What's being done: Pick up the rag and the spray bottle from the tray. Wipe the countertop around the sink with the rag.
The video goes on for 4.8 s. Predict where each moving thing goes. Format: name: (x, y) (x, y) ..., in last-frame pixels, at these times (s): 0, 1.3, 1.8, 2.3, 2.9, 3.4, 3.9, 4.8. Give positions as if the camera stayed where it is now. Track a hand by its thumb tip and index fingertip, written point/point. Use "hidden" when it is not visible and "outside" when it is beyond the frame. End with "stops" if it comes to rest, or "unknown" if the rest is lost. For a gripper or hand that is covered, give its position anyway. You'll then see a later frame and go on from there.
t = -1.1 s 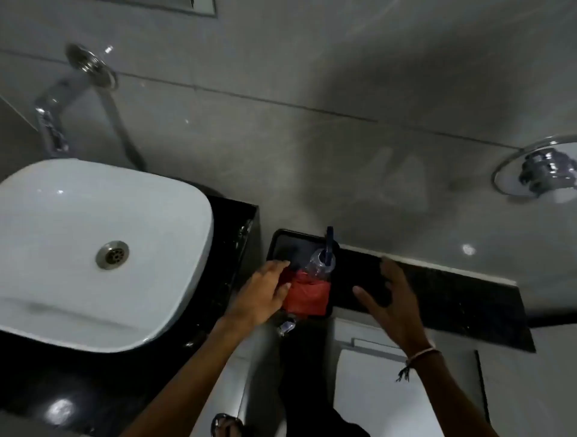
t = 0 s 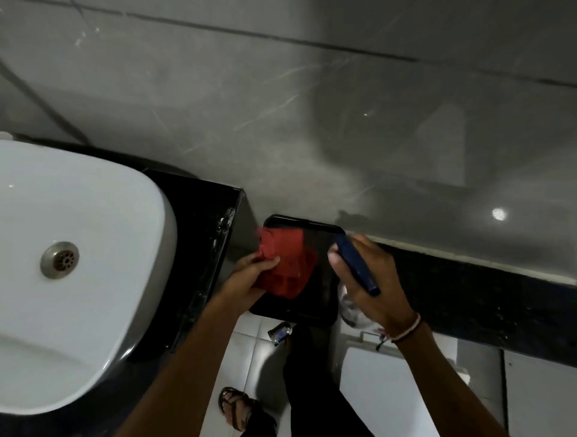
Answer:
red rag: (285, 261) (245, 235) (259, 288) (214, 200) (181, 333) (216, 207) outside (39, 429)
clear spray bottle with blue trigger: (357, 290) (331, 247) (337, 246) stops
left hand: (281, 262)/(283, 252) (238, 243)/(236, 218) (157, 310)/(145, 263) outside (17, 349)/(23, 309) (12, 348)/(16, 307) outside outside/(69, 397)
right hand: (332, 252)/(334, 256) (302, 264)/(333, 223) (294, 274)/(251, 260) (193, 219)/(222, 192) (162, 354)/(159, 334) (210, 213)/(209, 191) outside/(117, 397) outside

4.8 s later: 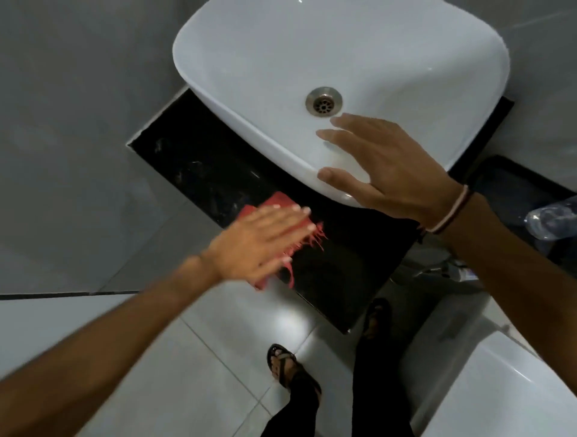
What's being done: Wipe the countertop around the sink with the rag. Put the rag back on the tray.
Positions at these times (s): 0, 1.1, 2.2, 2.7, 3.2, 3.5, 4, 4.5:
red rag: (278, 234) (205, 152) (347, 264) (330, 259) (338, 268) (371, 292) (350, 283) (508, 290)
left hand: (289, 254)/(307, 221) (202, 164)/(215, 135) (379, 303)/(367, 257) (320, 283)/(340, 253) (366, 299)/(356, 255) (364, 316)/(381, 269) (334, 311)/(315, 308) (462, 290)/(477, 276)
right hand: (325, 170)/(325, 134) (331, 164)/(331, 134) (325, 163)/(330, 138) (333, 160)/(343, 135) (332, 152)/(344, 135) (465, 192)/(472, 188) (368, 292)/(385, 276) (487, 302)/(493, 282)

